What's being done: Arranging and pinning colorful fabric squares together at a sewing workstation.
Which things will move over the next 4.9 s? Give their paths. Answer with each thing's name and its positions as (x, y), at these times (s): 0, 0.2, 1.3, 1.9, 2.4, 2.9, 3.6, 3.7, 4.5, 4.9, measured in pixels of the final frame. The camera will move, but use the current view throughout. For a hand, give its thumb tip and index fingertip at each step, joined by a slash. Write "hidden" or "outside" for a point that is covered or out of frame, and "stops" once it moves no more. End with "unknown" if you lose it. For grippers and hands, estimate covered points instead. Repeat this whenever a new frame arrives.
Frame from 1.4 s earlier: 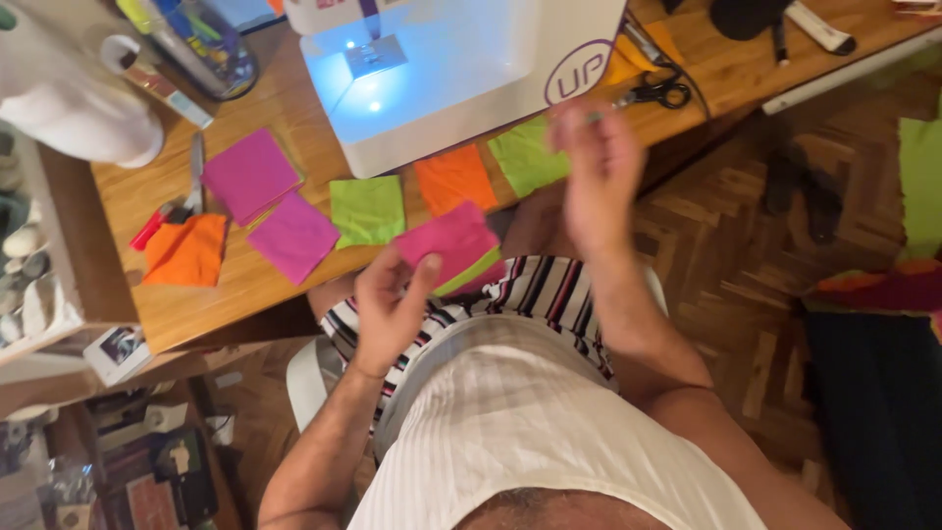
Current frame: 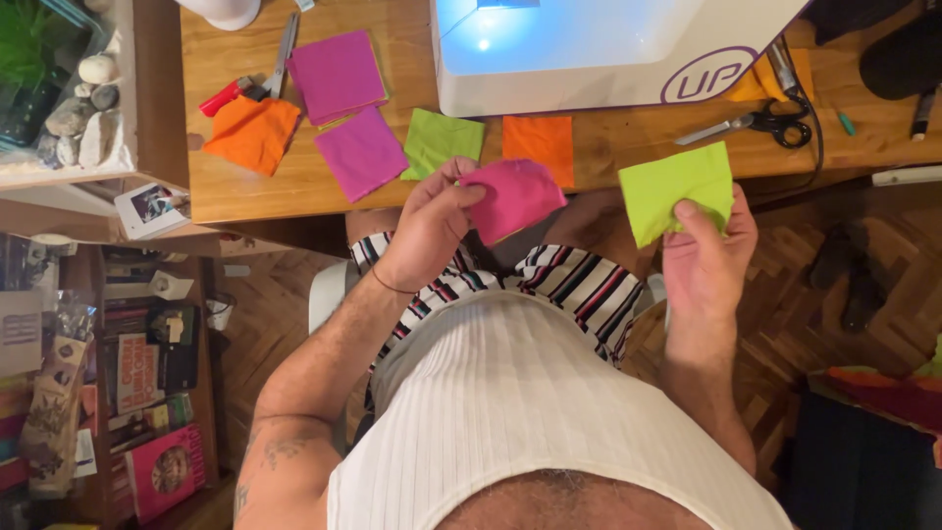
pink fabric piece with green layer: (512, 199) (510, 192) (505, 208) (499, 204) (505, 213) (510, 224) (507, 235) (499, 241) hidden hidden
lime green fabric square: (677, 191) (658, 193) (579, 245) (545, 215) (529, 223) (541, 241) (547, 240) (550, 225) (525, 274) (535, 276)
left hand: (481, 189)/(482, 177) (477, 174)/(479, 161) (479, 214)/(490, 190) (515, 245)/(514, 193) (501, 228)/(512, 193) (533, 264)/(516, 211) (525, 247)/(509, 220) (520, 239)/(508, 220) (519, 227)/(523, 246) (533, 259)/(536, 255)
right hand: (682, 200)/(707, 186) (664, 204)/(681, 177) (568, 259)/(585, 232) (544, 222)/(551, 203) (597, 222)/(576, 206) (559, 227)/(566, 215) (578, 211)/(574, 206) (594, 202)/(589, 199) (525, 295)/(524, 241) (528, 280)/(534, 213)

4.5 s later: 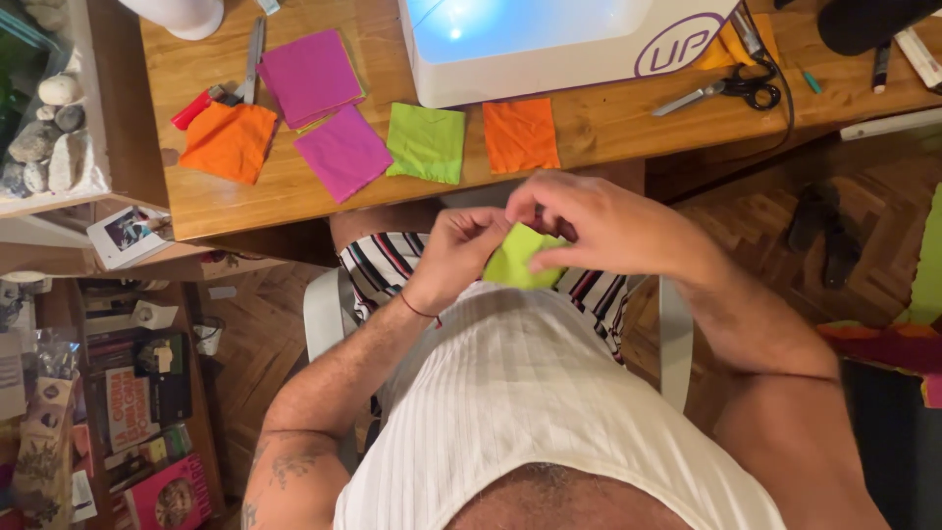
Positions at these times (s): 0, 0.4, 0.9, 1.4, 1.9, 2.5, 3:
lime green fabric square: (524, 258) (533, 259) (536, 249) (540, 244) (535, 244) (536, 241) (467, 171)
left hand: (513, 212)/(519, 231) (530, 242)/(532, 239) (524, 229)/(533, 225) (525, 224)/(536, 219) (522, 229)/(517, 223) (513, 219)/(518, 213) (446, 125)/(461, 114)
right hand: (528, 276)/(522, 223) (528, 263)/(527, 196) (576, 279)/(550, 198) (565, 244)/(575, 208) (563, 238)/(573, 210) (567, 231)/(580, 204) (497, 184)/(509, 155)

